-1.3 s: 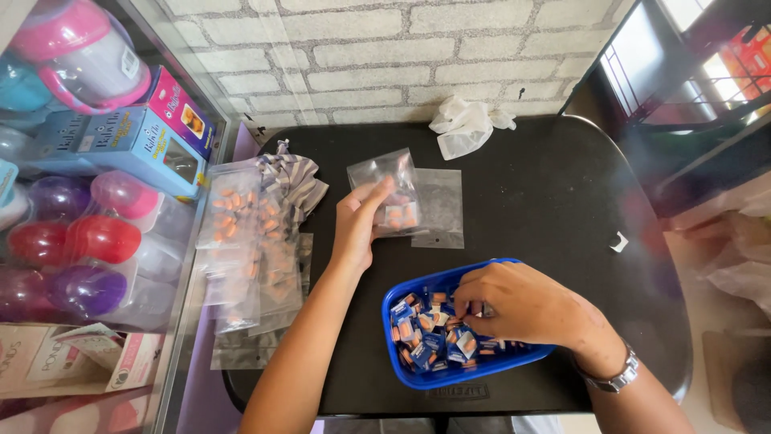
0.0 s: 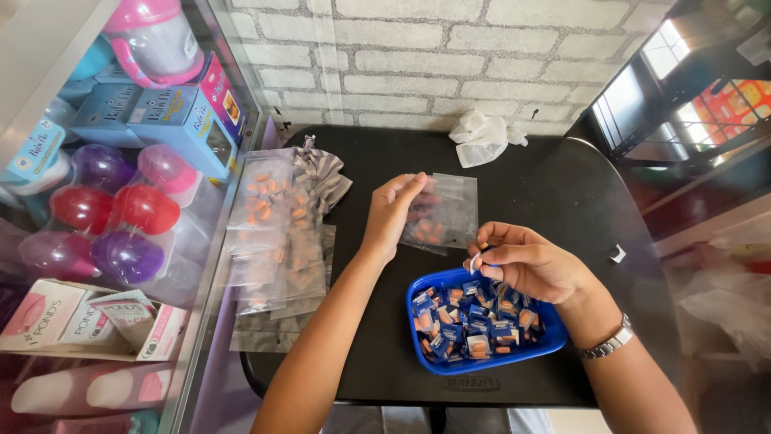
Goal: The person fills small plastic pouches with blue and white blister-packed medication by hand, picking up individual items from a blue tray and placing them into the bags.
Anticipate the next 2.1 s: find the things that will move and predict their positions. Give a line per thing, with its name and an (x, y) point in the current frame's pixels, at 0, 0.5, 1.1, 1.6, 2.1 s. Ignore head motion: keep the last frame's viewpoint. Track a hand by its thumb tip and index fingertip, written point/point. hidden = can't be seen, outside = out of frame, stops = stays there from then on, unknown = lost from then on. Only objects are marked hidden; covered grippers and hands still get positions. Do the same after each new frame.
clear plastic pouch with pills: (424, 217) (440, 221) (447, 225) (450, 228) (460, 233)
handful of blue and white blister packs: (479, 257) (477, 236) (490, 179) (499, 197) (503, 199)
left hand: (420, 177)/(432, 182) (430, 182)/(446, 186) (441, 191)/(455, 195) (447, 200)/(461, 198) (455, 208)/(467, 194)
right hand: (489, 256)/(481, 242) (471, 246)/(463, 230) (467, 186)/(473, 175) (477, 207)/(477, 196) (480, 208)/(475, 195)

